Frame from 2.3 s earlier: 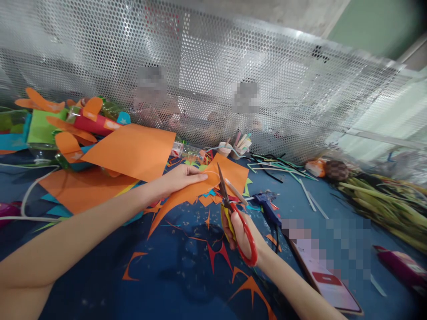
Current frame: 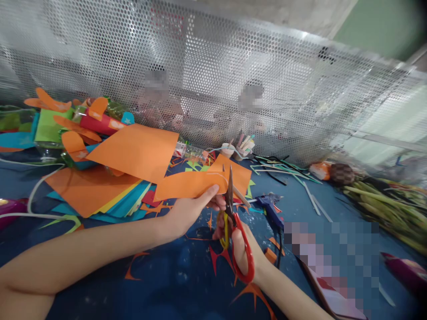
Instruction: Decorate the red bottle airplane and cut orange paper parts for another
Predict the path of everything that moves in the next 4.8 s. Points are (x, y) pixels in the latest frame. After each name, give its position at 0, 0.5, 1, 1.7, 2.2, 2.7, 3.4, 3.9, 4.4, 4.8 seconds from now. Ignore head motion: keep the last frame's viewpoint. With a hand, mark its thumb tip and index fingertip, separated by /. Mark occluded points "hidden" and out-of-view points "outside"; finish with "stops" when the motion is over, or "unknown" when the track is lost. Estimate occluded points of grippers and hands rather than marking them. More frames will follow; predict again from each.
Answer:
orange paper wing cutout: (192, 184) (192, 182) (198, 176) (198, 172) (198, 171) (197, 166) (200, 168) (202, 168) stops
left hand: (219, 185)/(223, 202) (217, 184)/(222, 200) (213, 181)/(215, 196) (213, 179)/(212, 192) (212, 177)/(211, 189) (208, 168)/(210, 170) (212, 175)/(213, 177) (213, 178)/(214, 177) (214, 176)/(213, 176) (209, 170)/(210, 167)

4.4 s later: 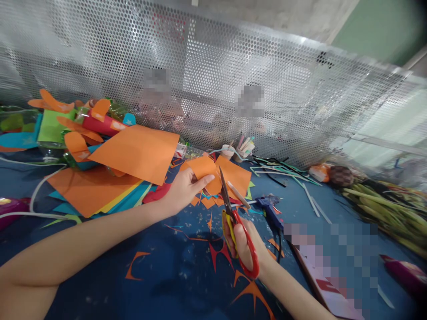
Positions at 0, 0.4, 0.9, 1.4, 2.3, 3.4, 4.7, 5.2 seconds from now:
orange paper wing cutout: (202, 169) (202, 166) (203, 163) (202, 162) (208, 171) (206, 173) (211, 189) (211, 189)
left hand: (214, 177)/(213, 177) (210, 171)/(210, 168) (210, 170)/(209, 162) (210, 172)/(207, 163) (216, 181)/(213, 171) (215, 184)/(211, 177) (326, 275)/(310, 252) (326, 273)/(307, 253)
right hand: (230, 220)/(229, 233) (228, 221)/(230, 234) (227, 222)/(232, 234) (225, 223)/(224, 237) (228, 221)/(224, 238) (219, 213)/(225, 227) unknown

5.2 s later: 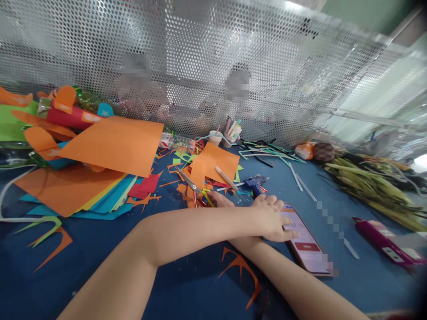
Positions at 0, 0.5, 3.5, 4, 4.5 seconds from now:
red and yellow scissors: hidden (199, 181) hidden (228, 189) (227, 188)
orange paper wing cutout: (197, 177) (197, 177) (209, 187) (208, 187) (203, 182)
left hand: (304, 239)/(290, 224) (279, 182)/(267, 181) (216, 167)/(217, 175) (215, 167)/(217, 174) (212, 164)/(213, 171)

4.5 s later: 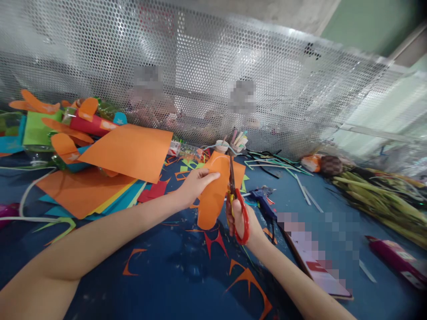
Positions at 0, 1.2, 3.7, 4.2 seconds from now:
red and yellow scissors: (235, 198) (230, 199) (231, 208) (231, 209)
orange paper wing cutout: (213, 191) (206, 185) (197, 181) (196, 181)
left hand: (221, 174)/(222, 180) (216, 170)/(208, 180) (219, 180)/(213, 205) (217, 179)/(212, 206)
right hand: (229, 197)/(228, 211) (223, 198)/(226, 213) (226, 216)/(212, 222) (229, 216)/(217, 225)

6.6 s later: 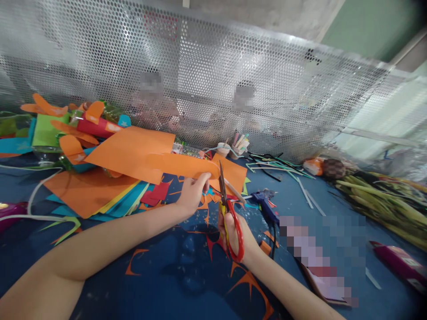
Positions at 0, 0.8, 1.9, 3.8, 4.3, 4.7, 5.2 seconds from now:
orange paper wing cutout: (184, 165) (199, 167) (195, 155) (203, 160) (203, 160) (203, 159) (198, 146)
left hand: (209, 174)/(206, 190) (210, 167)/(208, 186) (209, 162)/(205, 171) (215, 168)/(213, 170) (214, 167)/(212, 169) (212, 165)/(210, 168) (213, 165)/(205, 149)

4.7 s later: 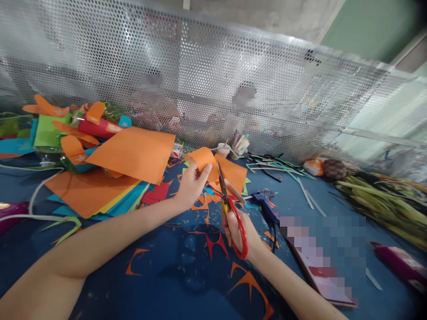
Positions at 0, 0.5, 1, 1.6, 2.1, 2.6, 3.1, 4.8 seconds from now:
red and yellow scissors: (228, 206) (227, 205) (228, 205) (229, 206) (228, 205) (242, 199) (241, 200) (234, 210)
orange paper wing cutout: (203, 159) (199, 146) (203, 152) (209, 152) (210, 156) (218, 164) (219, 174) (217, 198)
left hand: (212, 165)/(210, 169) (213, 165)/(205, 150) (210, 163)/(201, 141) (219, 170)/(216, 152) (220, 170)/(212, 148) (225, 183)/(222, 158) (221, 193)/(223, 176) (223, 174)/(226, 176)

